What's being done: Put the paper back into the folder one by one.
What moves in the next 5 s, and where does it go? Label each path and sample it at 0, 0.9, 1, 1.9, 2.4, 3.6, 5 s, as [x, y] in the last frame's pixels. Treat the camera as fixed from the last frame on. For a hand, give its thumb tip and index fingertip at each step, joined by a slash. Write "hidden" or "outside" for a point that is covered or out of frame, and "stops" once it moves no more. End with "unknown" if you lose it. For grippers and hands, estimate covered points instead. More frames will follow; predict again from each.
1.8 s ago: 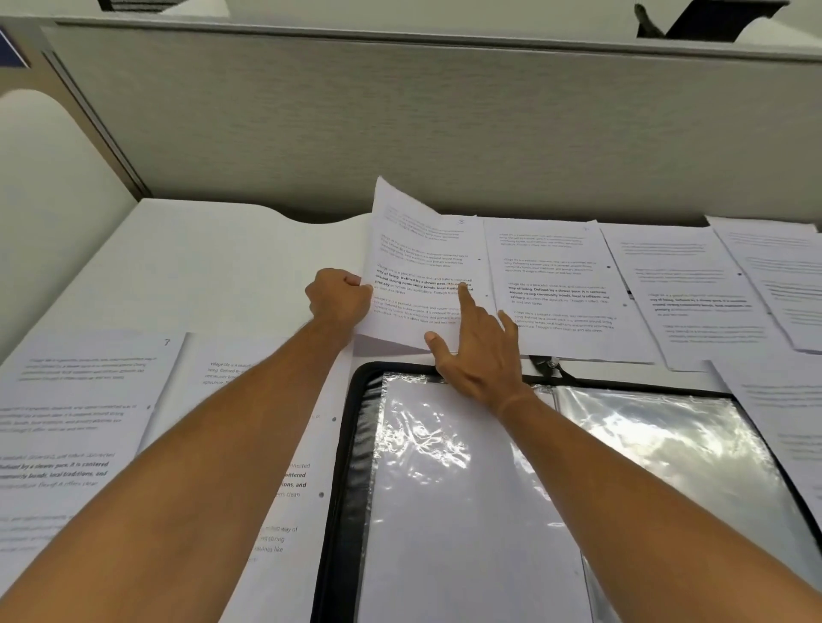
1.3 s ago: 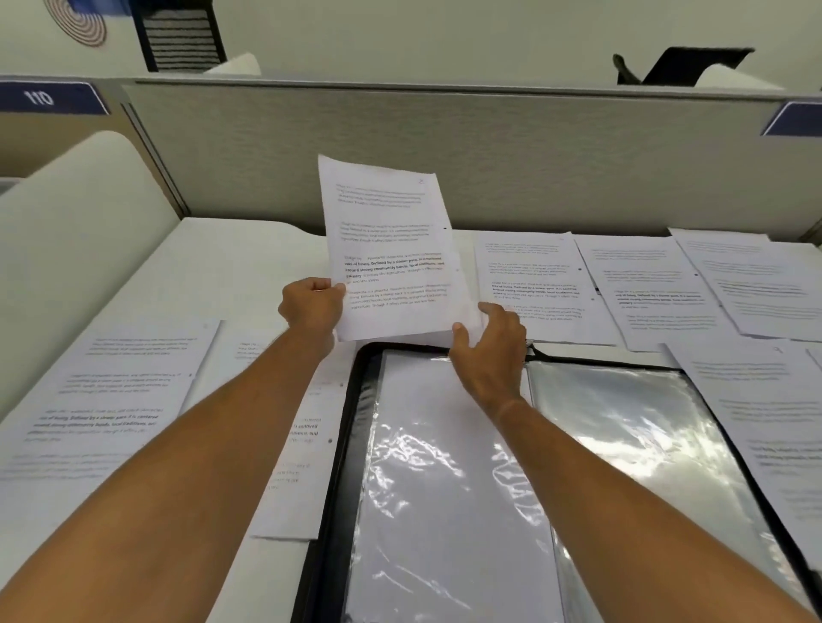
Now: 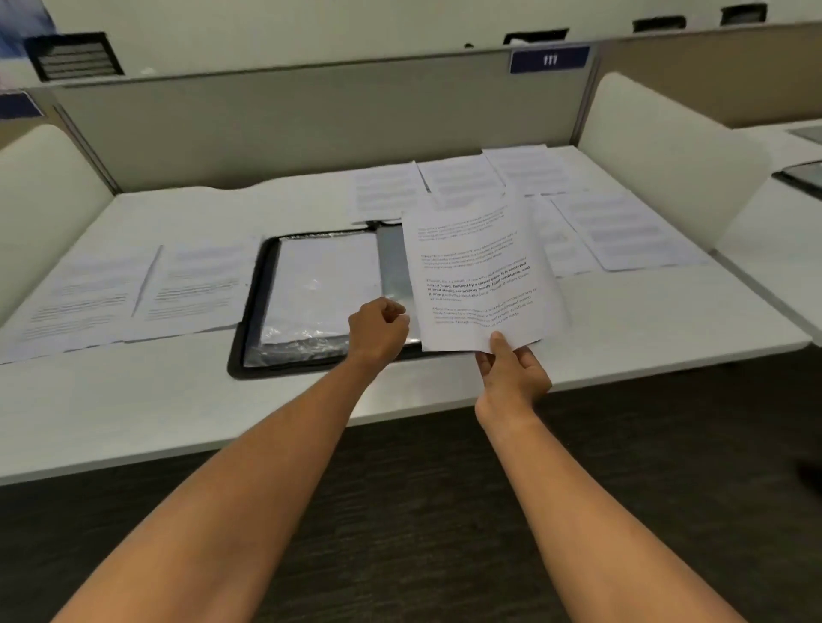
printed paper sheet: [479, 272] [525, 340] [523, 339] [487, 407] [443, 421] [468, 443] [462, 405]
clear plastic sleeve: [396, 276] [396, 276] [396, 276] [438, 287] [439, 290] [450, 298] [451, 289]
left hand: [403, 316]/[402, 312] [421, 337]/[425, 332] [414, 337]/[419, 335] [409, 311]/[411, 316] [414, 313]/[412, 321] [449, 308]/[442, 309] [436, 308]/[433, 303]
right hand: [493, 336]/[501, 330] [537, 405]/[546, 398] [534, 406]/[544, 399] [518, 498]/[536, 487] [471, 506]/[479, 496] [486, 502]/[503, 495] [494, 468]/[503, 463]

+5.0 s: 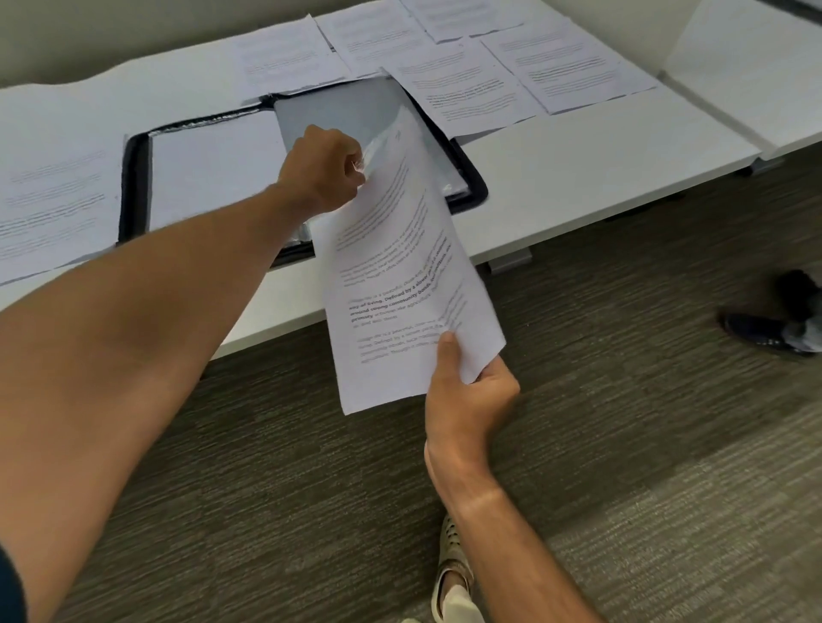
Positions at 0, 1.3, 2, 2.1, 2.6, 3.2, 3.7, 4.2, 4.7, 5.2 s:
printed paper sheet: [396, 270] [416, 264] [410, 252] [411, 248] [397, 211] [379, 175] [358, 142] [352, 130] [355, 146] [300, 109]
clear plastic sleeve: [366, 141] [363, 142] [363, 149] [364, 151] [366, 157] [366, 156] [363, 150] [357, 144] [360, 153] [304, 121]
left hand: [356, 175]/[352, 171] [385, 192]/[378, 176] [354, 199]/[353, 204] [354, 199]/[353, 204] [350, 194]/[352, 198] [347, 190]/[349, 199] [350, 188]/[349, 192] [350, 186]/[349, 195] [350, 191]/[349, 197] [277, 25]/[271, 80]
right hand: [444, 333]/[451, 323] [452, 309]/[473, 286] [450, 317]/[457, 318] [447, 316]/[455, 314] [432, 270]/[440, 266] [405, 225]/[412, 223] [377, 174]/[382, 170] [372, 176]/[367, 165] [425, 152]/[437, 169] [289, 98]/[288, 94]

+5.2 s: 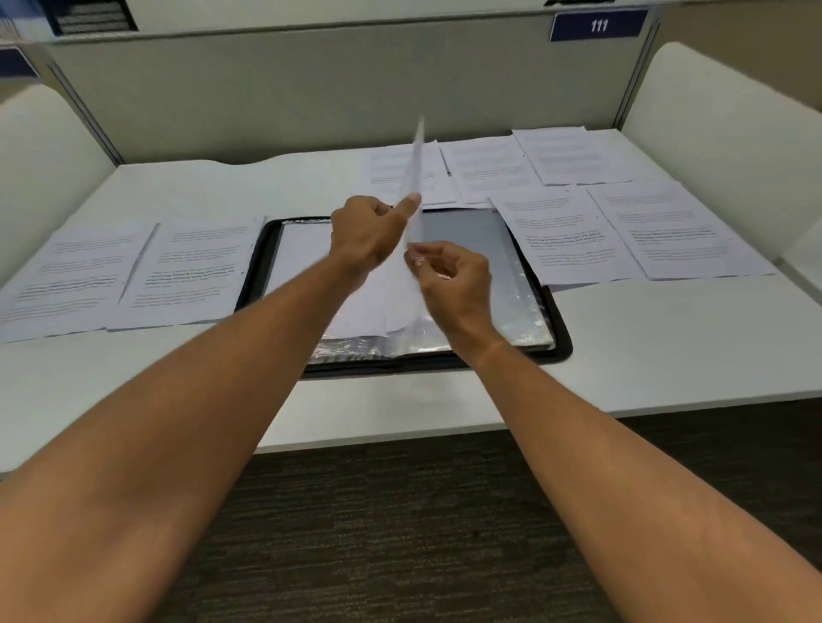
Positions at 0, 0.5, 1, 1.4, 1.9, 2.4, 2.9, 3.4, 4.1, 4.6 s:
printed paper sheet: [411, 231] [328, 261] [328, 275] stops
printed paper sheet: [401, 175] [401, 175] [401, 175] [401, 175] [401, 175] [402, 177] [399, 172] [405, 160] [439, 217] [459, 274]
clear plastic sleeve: [411, 241] [329, 271] [325, 284] stops
left hand: [417, 196]/[398, 230] [269, 251]/[259, 238] [332, 231]/[295, 183] [363, 191]/[334, 154] [370, 181]/[350, 166] [360, 179]/[350, 175] [355, 179]/[356, 180] [353, 177]/[351, 177] [374, 259]/[364, 258] [391, 318]/[386, 322]
right hand: [410, 254]/[410, 248] [400, 267]/[426, 221] [383, 230]/[423, 174] [391, 185]/[429, 144] [412, 183]/[443, 159] [438, 184]/[451, 176] [445, 177]/[446, 180] [455, 183]/[461, 187] [510, 261]/[516, 256] [517, 338]/[526, 343]

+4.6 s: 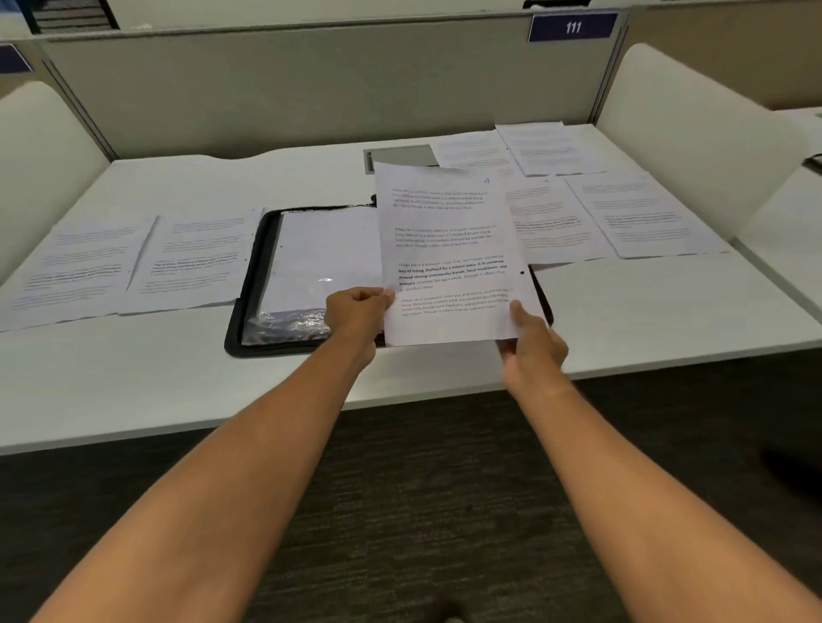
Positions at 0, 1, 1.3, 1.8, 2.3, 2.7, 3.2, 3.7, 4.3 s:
printed paper sheet: [452, 254] [528, 337] [534, 341] [549, 383] [496, 409] [482, 411] [465, 413] [478, 402] [476, 391]
clear plastic sleeve: [446, 274] [446, 274] [431, 255] [439, 254] [443, 255] [450, 256] stops
left hand: [392, 294]/[387, 298] [437, 320]/[440, 308] [437, 319]/[438, 316] [428, 305]/[431, 307] [430, 294]/[425, 298] [429, 301]/[424, 303] [480, 274]/[474, 276] [487, 273]/[478, 275] [493, 280]/[484, 282]
right hand: [505, 307]/[513, 312] [530, 407]/[548, 399] [533, 414]/[552, 406] [549, 466]/[569, 454] [496, 497]/[520, 485] [482, 478]/[499, 465] [489, 477]/[499, 468] [498, 456]/[520, 455] [491, 429]/[519, 423]

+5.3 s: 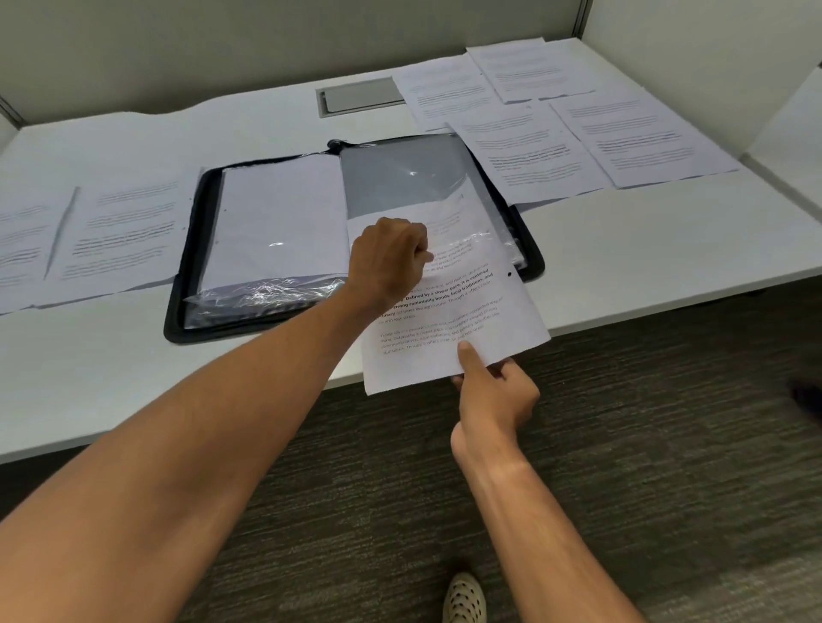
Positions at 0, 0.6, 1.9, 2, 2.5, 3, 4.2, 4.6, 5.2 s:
printed paper sheet: [443, 289] [417, 203] [405, 181] [398, 169] [285, 201] [280, 225] stops
printed paper sheet: [444, 90] [444, 90] [444, 90] [444, 90] [444, 90] [444, 90] [444, 90] [445, 86] [379, 58]
clear plastic sleeve: [421, 208] [421, 212] [409, 193] [399, 182] [289, 213] [279, 238] stops
left hand: [432, 253]/[420, 252] [421, 247]/[417, 253] [414, 217]/[409, 214] [392, 169]/[385, 184] [229, 170]/[210, 162] [294, 149]/[257, 115] [416, 92]/[401, 89] [414, 100]/[412, 97] [339, 89]/[337, 82]
right hand: [463, 341]/[477, 337] [439, 253]/[441, 259] [457, 190]/[455, 196] [422, 182]/[423, 187] [327, 192]/[334, 163] [343, 148]/[373, 84] [426, 100]/[452, 74] [429, 102]/[454, 73] [420, 86]/[441, 64]

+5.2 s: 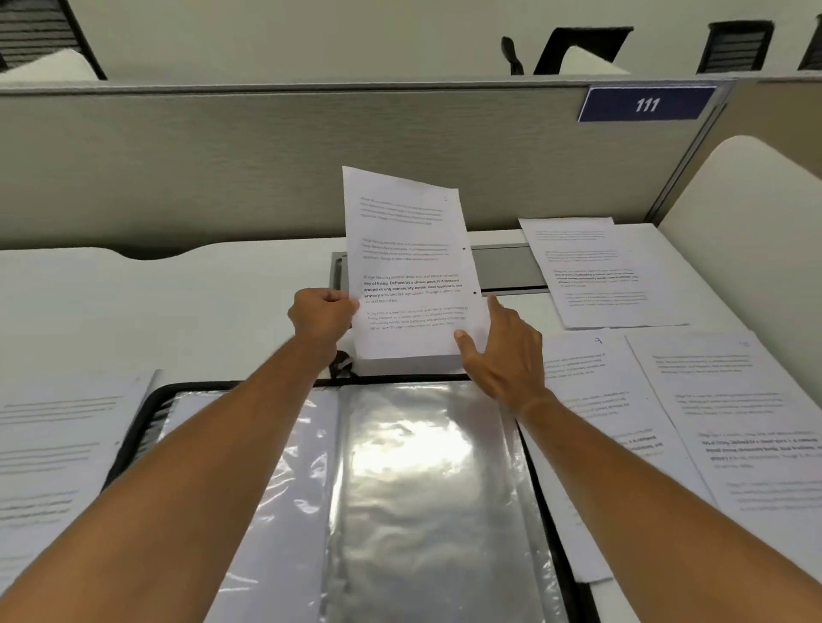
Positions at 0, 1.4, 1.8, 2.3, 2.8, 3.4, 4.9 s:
printed paper sheet: [411, 267] [430, 546] outside outside outside outside outside
clear plastic sleeve: [437, 501] [437, 501] [437, 501] [437, 501] [437, 501] [424, 476] [433, 482]
left hand: [352, 305]/[349, 302] outside outside outside outside outside outside
right hand: [459, 329]/[491, 295] outside outside outside outside outside outside

